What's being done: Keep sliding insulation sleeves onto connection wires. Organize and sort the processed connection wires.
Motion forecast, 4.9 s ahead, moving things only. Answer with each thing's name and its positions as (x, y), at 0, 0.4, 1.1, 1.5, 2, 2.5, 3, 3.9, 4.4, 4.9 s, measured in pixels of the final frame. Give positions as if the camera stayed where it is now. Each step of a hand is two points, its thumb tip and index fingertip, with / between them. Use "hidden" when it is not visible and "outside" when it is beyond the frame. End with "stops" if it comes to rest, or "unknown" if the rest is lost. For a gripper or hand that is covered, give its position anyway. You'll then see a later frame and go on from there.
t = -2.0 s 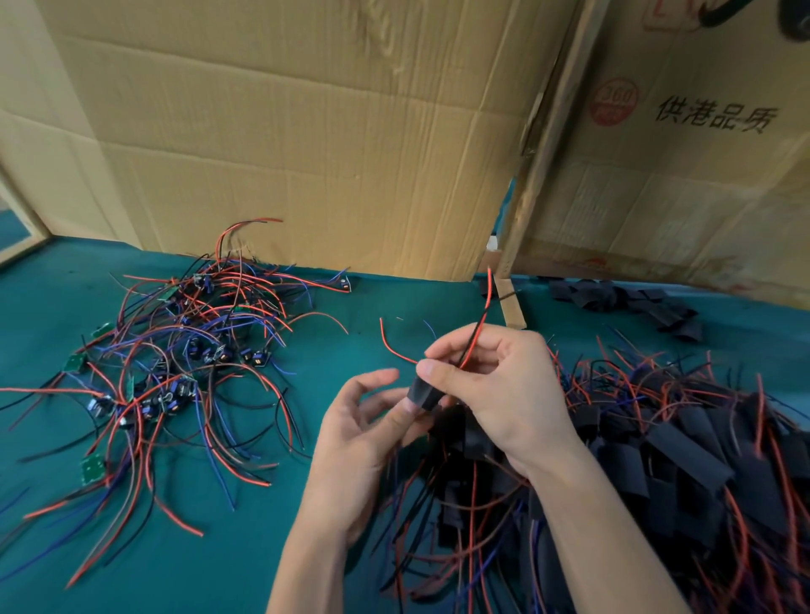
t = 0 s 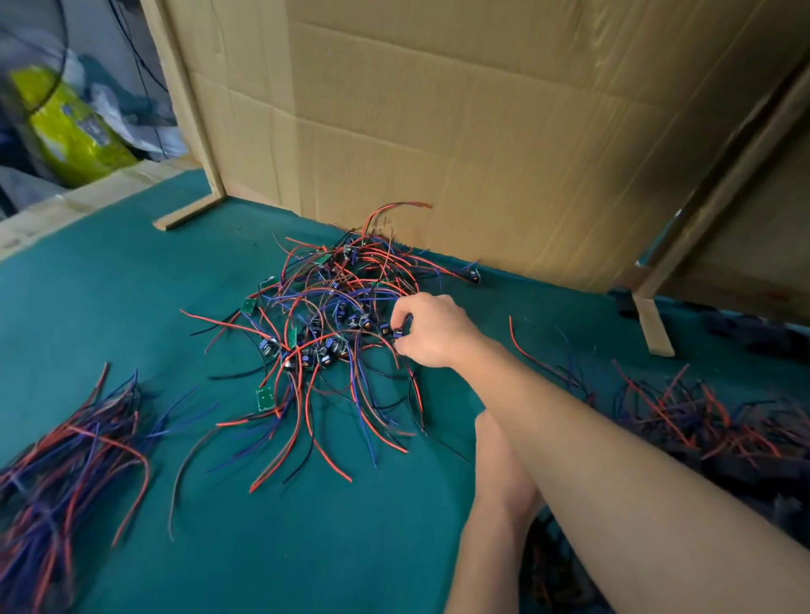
small circuit board with wires: (397, 332) (515, 272) (554, 427) (557, 431) (544, 423) (543, 429) (550, 419) (564, 441) (585, 423) (596, 423)
black insulation sleeve: (624, 304) (624, 304) (624, 304) (623, 308) (602, 342) (554, 393) (682, 335) (606, 350) (621, 404) (600, 415)
right hand: (400, 344)/(390, 330) (512, 287)/(502, 272) (658, 311)/(645, 306) (635, 316)/(613, 290) (576, 364)/(586, 332) (539, 413)/(540, 392) (695, 333)/(719, 325) (612, 351)/(637, 314) (619, 389)/(628, 351) (589, 396)/(599, 370)

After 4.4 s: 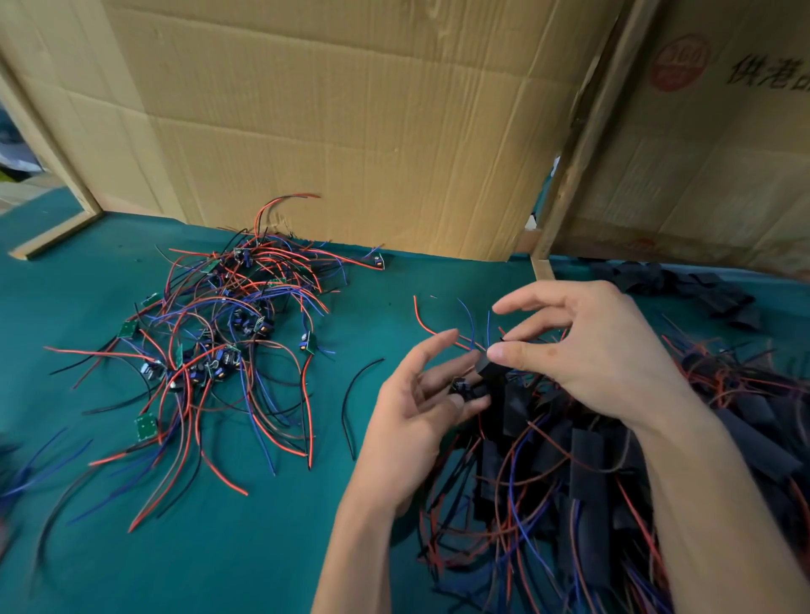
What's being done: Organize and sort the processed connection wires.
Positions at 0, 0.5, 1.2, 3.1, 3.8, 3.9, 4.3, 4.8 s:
black insulation sleeve: (491, 365) (476, 378) (466, 375) hidden hidden hidden hidden hidden
small circuit board with wires: (306, 342) (306, 342) (306, 342) (325, 294) (428, 393) (427, 394) (435, 399) (430, 401)
black insulation sleeve: hidden hidden hidden hidden hidden hidden (636, 298) (454, 351)
left hand: (455, 406)/(460, 343) (453, 405)/(454, 336) (447, 385)/(448, 371) (421, 377)/(430, 359) (427, 360)/(457, 365) (429, 362)/(458, 366) (440, 367)/(467, 374) (440, 366)/(462, 369)
right hand: (487, 350)/(494, 313) (465, 362)/(471, 336) (465, 370)/(466, 342) (323, 302)/(326, 294) (596, 282)/(590, 265) (607, 295)/(606, 269) (639, 303)/(640, 301) (439, 371)/(447, 357)

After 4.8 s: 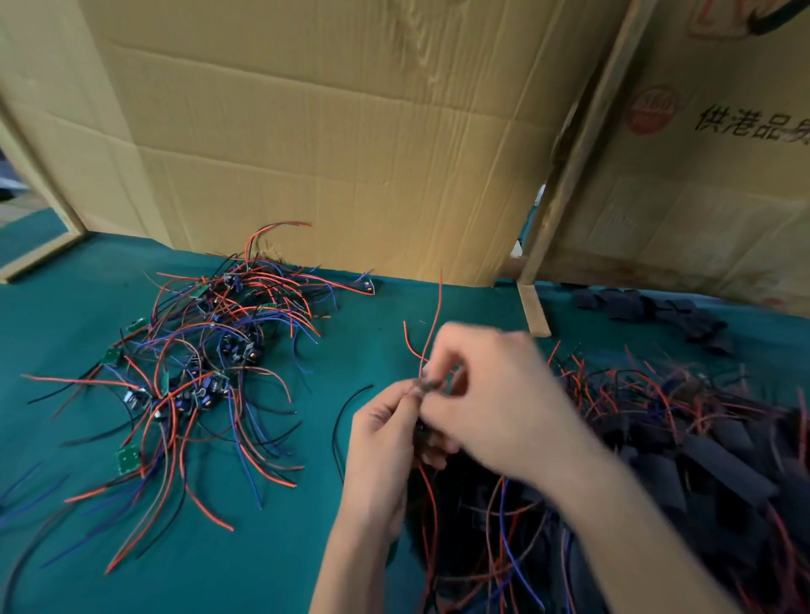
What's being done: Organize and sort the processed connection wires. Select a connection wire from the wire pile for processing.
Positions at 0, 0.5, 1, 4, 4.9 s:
small circuit board with wires: (420, 430) (421, 435) (434, 446) hidden hidden
black insulation sleeve: (443, 381) (448, 363) (508, 320) hidden hidden
small circuit board with wires: hidden hidden hidden (367, 316) (425, 425)
left hand: (429, 394)/(451, 398) (425, 395)/(450, 407) (439, 395)/(464, 397) (389, 387)/(417, 380) (427, 390)/(450, 399)
right hand: (429, 401)/(437, 387) (431, 380)/(456, 352) (484, 328)/(518, 300) (377, 327)/(404, 336) (627, 335)/(606, 305)

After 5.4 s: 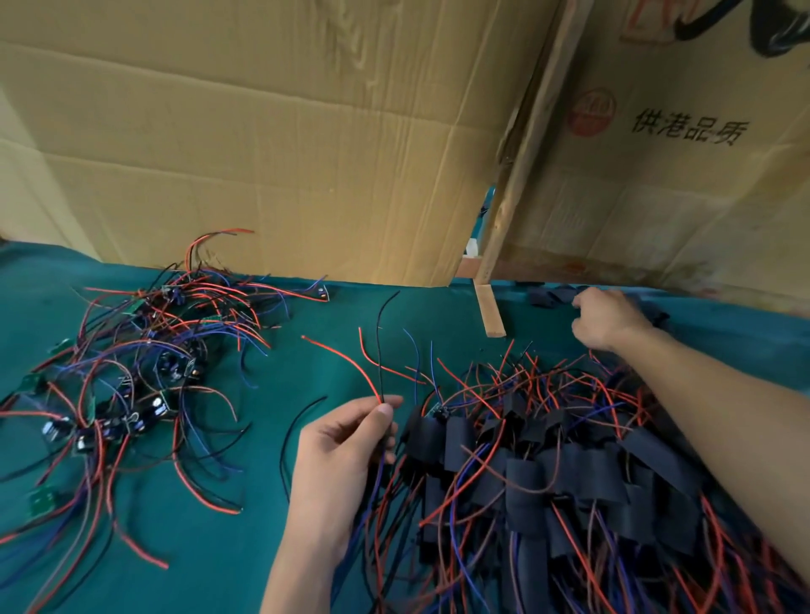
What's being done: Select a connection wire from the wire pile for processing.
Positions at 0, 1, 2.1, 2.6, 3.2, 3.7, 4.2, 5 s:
small circuit board with wires: (381, 441) (357, 444) (376, 451) (359, 454) (369, 462) (373, 466) (374, 468) (376, 444)
black insulation sleeve: (582, 308) (360, 389) (396, 382) (443, 333) (409, 345) (405, 341) (408, 349) (370, 410)
left hand: (385, 410)/(399, 403) (361, 401)/(380, 379) (371, 395)/(395, 402) (356, 387)/(388, 380) (375, 397)/(397, 413) (381, 400)/(401, 419) (381, 402)/(402, 416) (376, 434)/(402, 381)
right hand: (582, 321)/(583, 311) (346, 430)/(366, 384) (383, 385)/(394, 366) (447, 325)/(459, 329) (409, 339)/(428, 338) (404, 341)/(425, 332) (398, 350)/(421, 339) (366, 398)/(361, 390)

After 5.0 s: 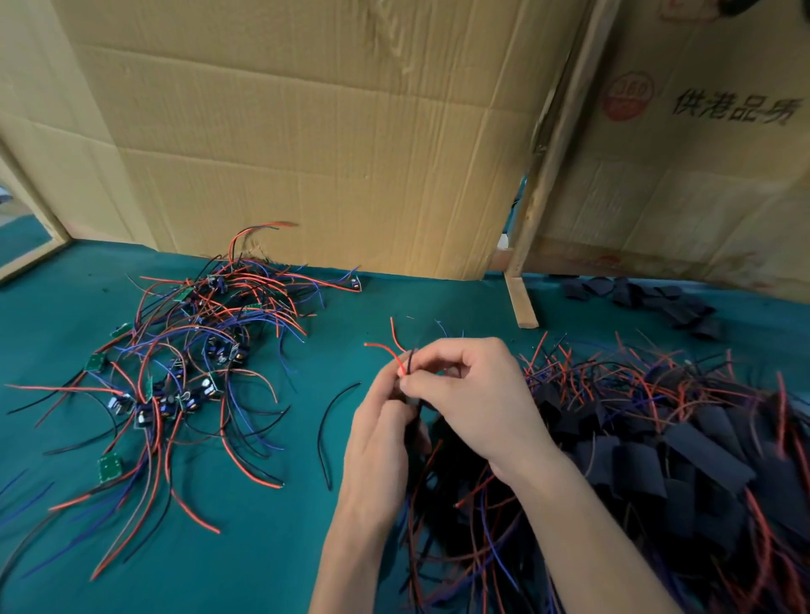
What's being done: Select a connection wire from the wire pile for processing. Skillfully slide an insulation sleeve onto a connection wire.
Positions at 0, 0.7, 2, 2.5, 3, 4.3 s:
small circuit board with wires: (413, 428) (412, 437) (360, 402) (344, 408) (347, 409) (409, 414)
black insulation sleeve: (408, 395) (402, 402) (335, 385) (326, 393) (338, 397) (406, 411)
left hand: (413, 418)/(438, 368) (414, 397)/(435, 369) (348, 369)/(353, 349) (290, 367)/(341, 361) (304, 363)/(356, 366) (423, 389)/(434, 384)
right hand: (404, 383)/(398, 376) (414, 338)/(412, 344) (356, 401)/(365, 418) (344, 411)/(354, 424) (349, 403)/(363, 433) (641, 300)/(680, 299)

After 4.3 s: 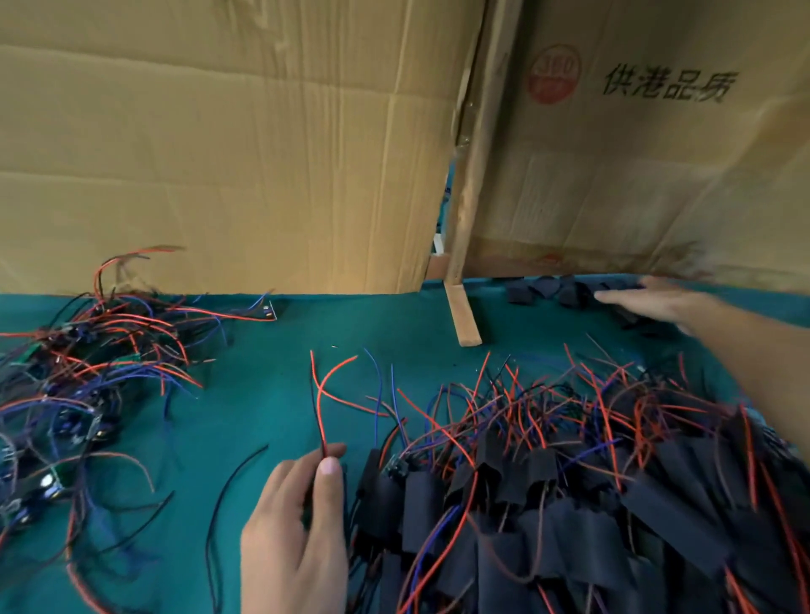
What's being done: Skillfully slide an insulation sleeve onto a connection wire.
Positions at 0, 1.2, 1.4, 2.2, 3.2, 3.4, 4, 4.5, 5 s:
small circuit board with wires: (316, 500) (313, 499) (312, 501) (308, 502) (343, 493) (374, 494) hidden hidden hidden
black insulation sleeve: (313, 496) (311, 496) (309, 497) (305, 500) (343, 490) (373, 493) hidden hidden hidden
heap of loose black sleeves: (601, 301) (537, 333) (534, 332) (528, 338) (545, 340) stops
pile of sleeved wires: (570, 525) (570, 525) (570, 525) (570, 525) (570, 525) (607, 550) outside outside outside
small circuit board with wires: hidden hidden hidden hidden hidden hidden (27, 501) (27, 501) (75, 531)
left hand: (331, 466)/(352, 449) (335, 469)/(355, 465) (331, 469)/(355, 466) (331, 469)/(352, 467) (365, 477)/(356, 461) (398, 486)/(385, 454) (412, 535)/(391, 469) outside outside
right hand: (590, 299)/(628, 294) (480, 311)/(491, 296) (471, 302)/(483, 281) (477, 290)/(500, 278) (538, 300)/(543, 294) (516, 463)/(510, 422) (561, 510)/(550, 454) (88, 590)/(111, 538) (133, 533)/(157, 555)

